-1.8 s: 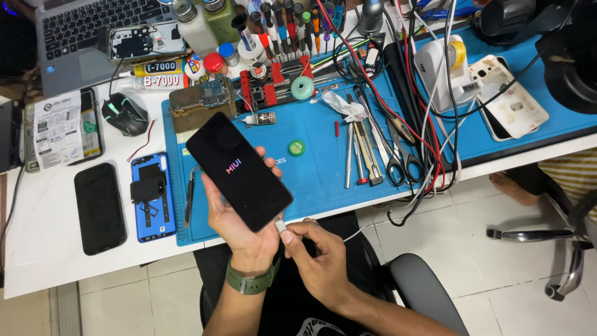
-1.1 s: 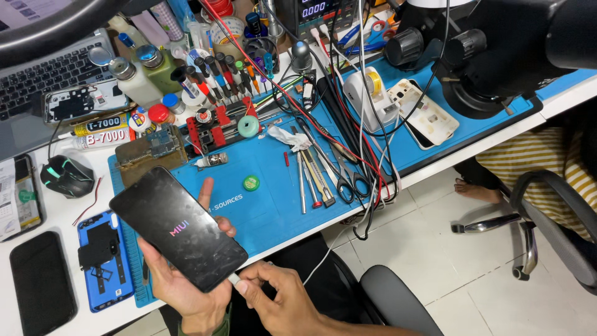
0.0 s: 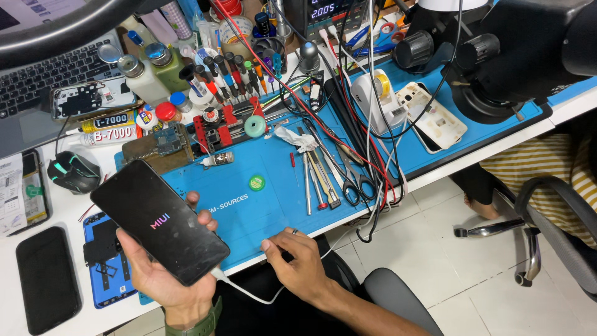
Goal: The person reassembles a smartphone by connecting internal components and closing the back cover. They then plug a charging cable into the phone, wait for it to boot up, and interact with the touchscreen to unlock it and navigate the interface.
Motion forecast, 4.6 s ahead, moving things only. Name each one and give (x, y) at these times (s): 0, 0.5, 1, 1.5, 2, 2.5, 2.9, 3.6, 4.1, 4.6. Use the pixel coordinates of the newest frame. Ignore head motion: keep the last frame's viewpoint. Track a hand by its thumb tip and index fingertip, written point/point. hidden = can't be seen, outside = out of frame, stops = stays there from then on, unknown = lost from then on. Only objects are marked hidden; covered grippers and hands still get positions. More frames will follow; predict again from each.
black smartphone with lit screen: (160, 222) (165, 224) (166, 224) (170, 221) (152, 235) (156, 231) stops
left hand: (120, 238)/(166, 193) (126, 237)/(173, 195) (126, 239)/(174, 195) (130, 235)/(174, 195) (111, 252)/(155, 205) (115, 248)/(159, 203) (114, 248)/(157, 203) (116, 248)/(160, 204) stops
right hand: (264, 249)/(264, 254) (265, 249)/(264, 255) (264, 249)/(264, 256) (297, 195)/(295, 168) (286, 48)/(296, 36) (290, 52)/(293, 38) (286, 50)/(294, 31) (287, 47)/(296, 31) (285, 58)/(292, 37) (291, 39)/(303, 24)

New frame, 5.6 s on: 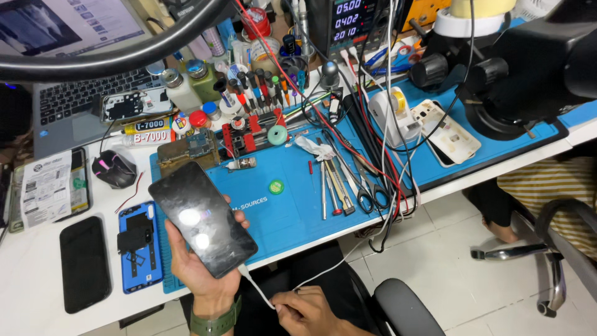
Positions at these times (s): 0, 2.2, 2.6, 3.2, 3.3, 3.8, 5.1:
black smartphone with lit screen: (202, 220) (202, 218) (203, 220) (208, 218) (208, 217) (213, 214) (212, 214)
left hand: (169, 228)/(211, 199) (170, 224)/(212, 195) (171, 224)/(214, 197) (175, 222)/(221, 196) (175, 222)/(221, 196) (181, 218)/(224, 192) (163, 223)/(225, 191)
right hand: (280, 307)/(274, 305) outside outside (275, 318)/(273, 314) (277, 307)/(280, 305) (278, 299)/(283, 296) (281, 298)/(286, 297)

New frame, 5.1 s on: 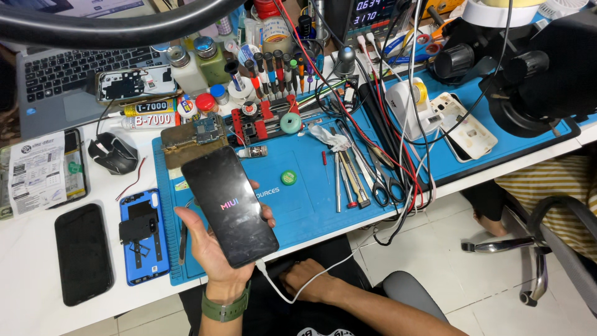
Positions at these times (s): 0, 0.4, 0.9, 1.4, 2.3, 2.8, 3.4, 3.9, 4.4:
black smartphone with lit screen: (229, 206) (229, 207) (228, 207) (228, 208) (228, 209) (222, 209) (192, 226) (201, 224) (192, 231)
left hand: (179, 216)/(242, 182) (187, 209)/(242, 182) (193, 208)/(243, 184) (194, 208)/(243, 185) (193, 209)/(243, 185) (185, 212)/(237, 187) (154, 231)/(212, 203) (163, 228)/(218, 202) (152, 237)/(208, 204)
right hand: (286, 289)/(291, 288) (286, 289)/(290, 288) (286, 289)/(291, 288) (286, 289)/(289, 287) (286, 289)/(291, 288) (299, 329)/(290, 323) (281, 182)/(288, 172) (302, 162)/(304, 150) (303, 161)/(305, 150)

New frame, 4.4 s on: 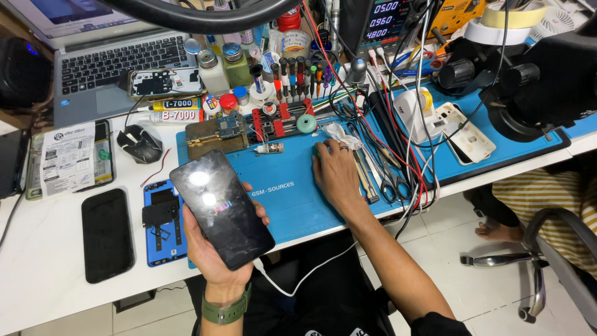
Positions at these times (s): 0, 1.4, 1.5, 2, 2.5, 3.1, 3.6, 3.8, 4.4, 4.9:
black smartphone with lit screen: (222, 210) (226, 207) (227, 207) (249, 216) (250, 216) (247, 217) (244, 209) (239, 207) stops
left hand: (187, 212)/(236, 187) (193, 209)/(242, 185) (193, 209)/(242, 186) (218, 208)/(268, 191) (216, 209)/(264, 191) (214, 211)/(263, 194) (209, 207)/(261, 191) (206, 205)/(262, 188) (205, 205)/(253, 183) (201, 208)/(248, 184)
right hand: (316, 161)/(318, 151) (315, 162)/(318, 152) (316, 162)/(318, 152) (293, 170)/(260, 143) (268, 185)/(228, 164) (264, 187)/(226, 166) (272, 185)/(239, 154) (286, 189)/(278, 192) (288, 198)/(281, 205) (299, 249)/(283, 220)

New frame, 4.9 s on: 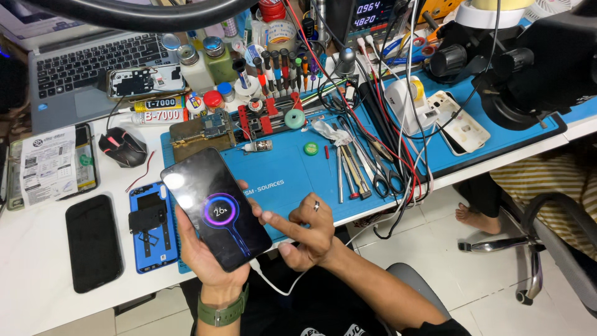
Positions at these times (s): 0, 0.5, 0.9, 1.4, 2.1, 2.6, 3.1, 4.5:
black smartphone with lit screen: (216, 210) (218, 209) (218, 209) (233, 206) (252, 231) (263, 252) (262, 251) (228, 209)
left hand: (179, 213)/(230, 186) (183, 215)/(229, 186) (182, 212)/(235, 187) (194, 211)/(236, 186) (225, 218)/(270, 204) (238, 233)/(282, 221) (236, 234)/(281, 220) (195, 217)/(227, 191)
right hand: (285, 251)/(267, 222) (267, 242)/(258, 210) (301, 186)/(294, 194) (264, 255)/(247, 226) (286, 204)/(265, 166) (284, 226)/(240, 193) (282, 225)/(244, 201) (274, 268)/(261, 250)

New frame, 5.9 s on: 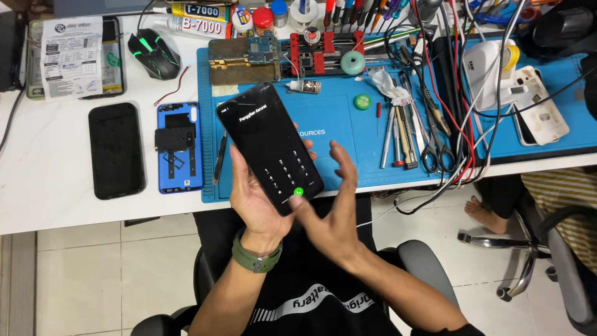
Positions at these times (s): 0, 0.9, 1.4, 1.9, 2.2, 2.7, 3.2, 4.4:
black smartphone with lit screen: (270, 148) (308, 195) (310, 194) (310, 193) (311, 192) (310, 193) (309, 193) (274, 156)
left hand: (228, 150)/(283, 127) (272, 170)/(324, 167) (271, 167)/(324, 163) (272, 164)/(327, 168) (273, 164)/(327, 166) (273, 165)/(327, 168) (274, 165)/(333, 162) (235, 156)/(291, 138)
right hand: (297, 202)/(342, 154) (347, 177)/(290, 119) (347, 179)/(289, 121) (342, 176)/(288, 120) (348, 176)/(289, 120) (348, 175)/(290, 121) (340, 166)/(287, 123) (330, 243)/(323, 211)

